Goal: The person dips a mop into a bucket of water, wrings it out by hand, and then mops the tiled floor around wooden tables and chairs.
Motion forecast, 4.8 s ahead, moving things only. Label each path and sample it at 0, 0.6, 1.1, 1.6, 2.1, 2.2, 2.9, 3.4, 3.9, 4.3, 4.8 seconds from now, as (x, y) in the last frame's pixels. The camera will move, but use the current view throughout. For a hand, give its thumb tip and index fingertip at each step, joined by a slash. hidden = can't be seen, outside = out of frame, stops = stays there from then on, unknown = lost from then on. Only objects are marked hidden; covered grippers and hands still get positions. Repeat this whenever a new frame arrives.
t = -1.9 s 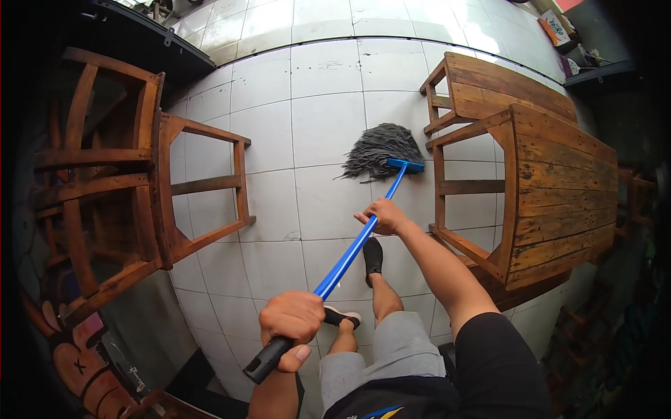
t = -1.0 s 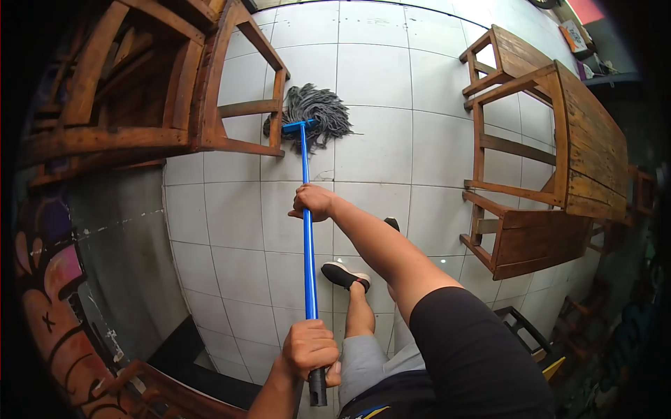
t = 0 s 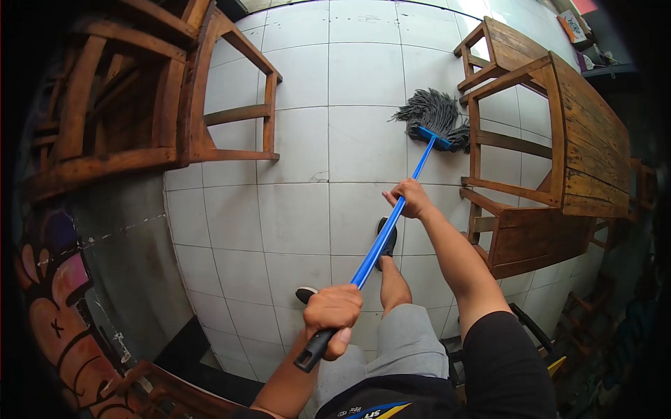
string mop with blue handle: (417, 172) (231, 285) (364, 265) (365, 283) (164, 296) (154, 290) (173, 220) (180, 215) (148, 259) (152, 318) (144, 309)
left hand: (353, 339)/(338, 331) (198, 417)/(189, 407) (225, 391)/(216, 382) (283, 394)/(274, 384) (162, 390)/(165, 388) (156, 383)/(163, 381) (193, 318)/(199, 312) (184, 312)/(192, 316) (151, 355)/(163, 335) (164, 392)/(175, 393) (154, 388)/(159, 388)
right hand: (385, 195)/(400, 204) (229, 295)/(242, 297) (316, 269)/(326, 272) (357, 269)/(367, 279) (193, 296)/(203, 298) (182, 292)/(190, 293) (189, 240)/(193, 231) (197, 239)/(200, 230) (183, 260)/(185, 258) (183, 321)/(187, 313) (174, 319)/(178, 309)

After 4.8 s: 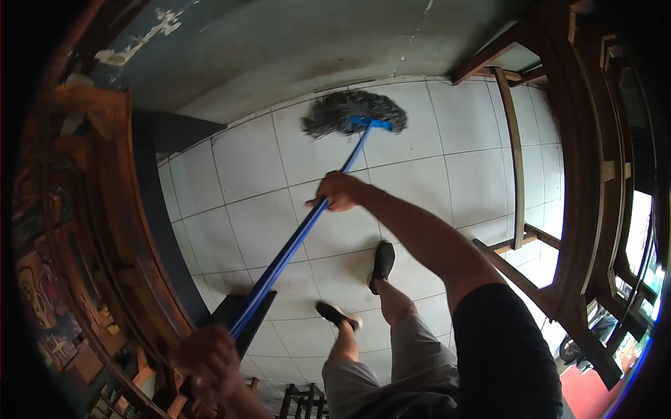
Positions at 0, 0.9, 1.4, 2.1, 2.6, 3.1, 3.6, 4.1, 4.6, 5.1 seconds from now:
string mop with blue handle: (347, 166) (247, 221) (441, 208) (272, 321) (262, 286) (499, 246) (300, 354) (283, 357) (453, 354) (349, 390)
left hand: (198, 373)/(216, 377) outside/(258, 418) (340, 361)/(332, 359) outside outside (432, 350)/(424, 346) outside outside outside outside
right hand: (310, 207)/(328, 204) (221, 257)/(239, 254) (401, 234)/(390, 227) (279, 308)/(295, 310) (251, 313)/(266, 304) (458, 243)/(462, 243) (297, 324)/(304, 321) (267, 359)/(277, 353) (410, 330)/(415, 330) (317, 359)/(323, 359)

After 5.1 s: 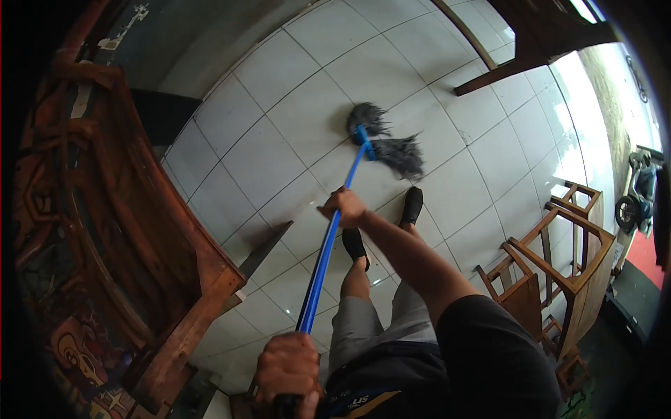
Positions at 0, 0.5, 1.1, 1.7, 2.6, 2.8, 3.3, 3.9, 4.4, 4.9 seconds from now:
string mop with blue handle: (348, 181) (397, 229) (555, 245) (487, 262) (474, 298) (481, 302) (444, 326) (500, 366) (495, 354) (497, 368)
left hand: (319, 387)/(303, 387) (374, 408)/(357, 412) (534, 330)/(531, 324) (471, 399)/(454, 398) (420, 404)/(399, 393) (429, 403)/(425, 392) outside (476, 406)/(477, 403) (471, 411)/(471, 408) (490, 396)/(484, 391)
right hand: (324, 213)/(333, 215) (339, 257)/(345, 253) (517, 233)/(516, 239) (431, 250)/(435, 256) (424, 276)/(427, 281) (442, 274)/(443, 284) (381, 304)/(382, 303) (483, 343)/(477, 347) (482, 335)/(476, 339) (485, 345)/(478, 348)

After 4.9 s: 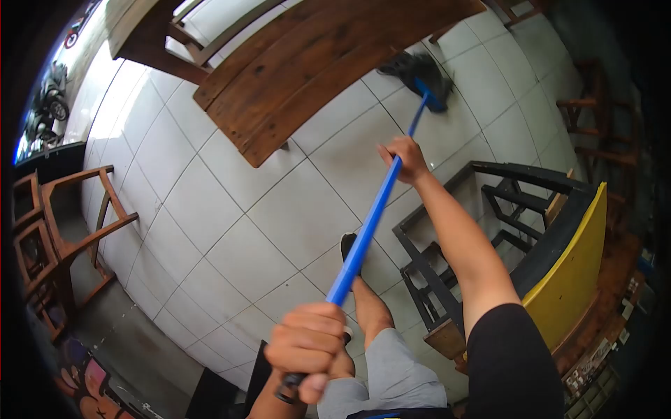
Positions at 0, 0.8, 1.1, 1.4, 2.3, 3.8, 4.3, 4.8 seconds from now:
string mop with blue handle: (412, 130) (395, 133) (411, 221) (300, 352) (262, 403) (276, 406) outside (290, 416)
left hand: (333, 380)/(314, 367) outside/(289, 405) outside/(318, 413) outside outside outside outside outside
right hand: (374, 146)/(388, 159) (331, 161)/(343, 164) (382, 208)/(396, 215) (308, 303)/(327, 303) (285, 388)/(294, 381) (298, 368)/(311, 365) (279, 414)/(283, 409) (306, 389)/(317, 383)

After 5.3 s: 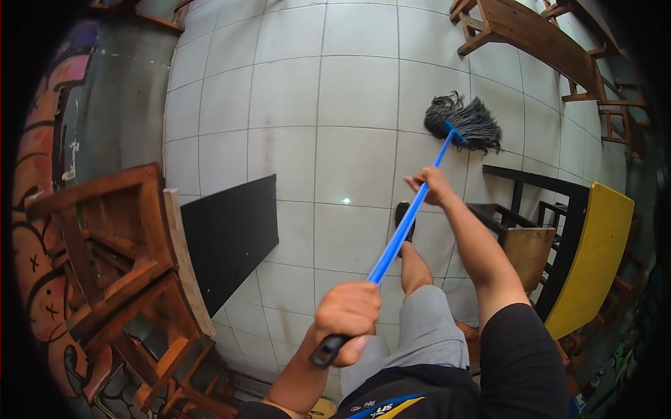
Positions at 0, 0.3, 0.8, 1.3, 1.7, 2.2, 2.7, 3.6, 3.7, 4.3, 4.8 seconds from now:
string mop with blue handle: (437, 161) (277, 246) (280, 262) (463, 259) (374, 304) (293, 325) (427, 281) (310, 341) (303, 350) (350, 364) (487, 349)
left hand: (368, 344)/(344, 330) (257, 417)/(242, 406) outside/(224, 407) (374, 413)/(355, 394) outside outside (367, 398)/(356, 389) (289, 412)/(286, 408) outside/(272, 416) outside (425, 390)/(421, 384)
right hand: (406, 180)/(421, 189) (279, 245)/(295, 248) (259, 261)/(272, 260) (410, 243)/(417, 248) (355, 279)/(368, 287) (285, 314)/(296, 314) (401, 253)/(410, 259) (320, 316)/(329, 322) (306, 333)/(315, 335) (332, 339)/(342, 342) (463, 327)/(469, 328)

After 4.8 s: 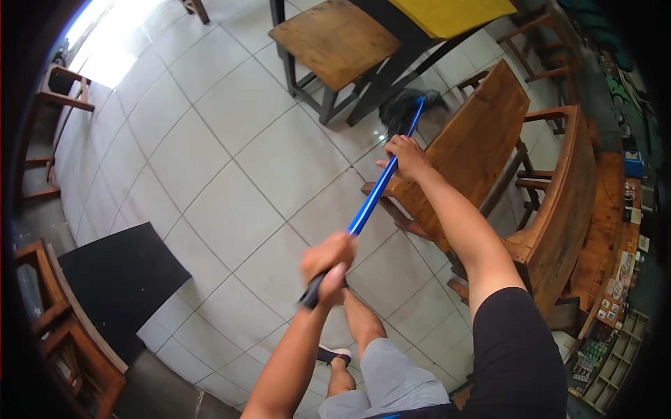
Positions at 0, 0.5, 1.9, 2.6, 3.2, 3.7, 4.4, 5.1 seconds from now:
string mop with blue handle: (412, 129) (328, 225) (234, 395) (167, 405) (158, 380) (167, 366) (157, 362) outside
left hand: (344, 271)/(341, 270) (287, 380)/(283, 371) outside outside (205, 414)/(206, 412) (228, 407)/(233, 410) (205, 406)/(206, 404) outside
right hand: (380, 163)/(389, 158) (318, 245)/(336, 242) (253, 360)/(268, 361) (185, 397)/(185, 393) (173, 371)/(172, 369) (185, 368)/(184, 366) (175, 349)/(176, 349) outside

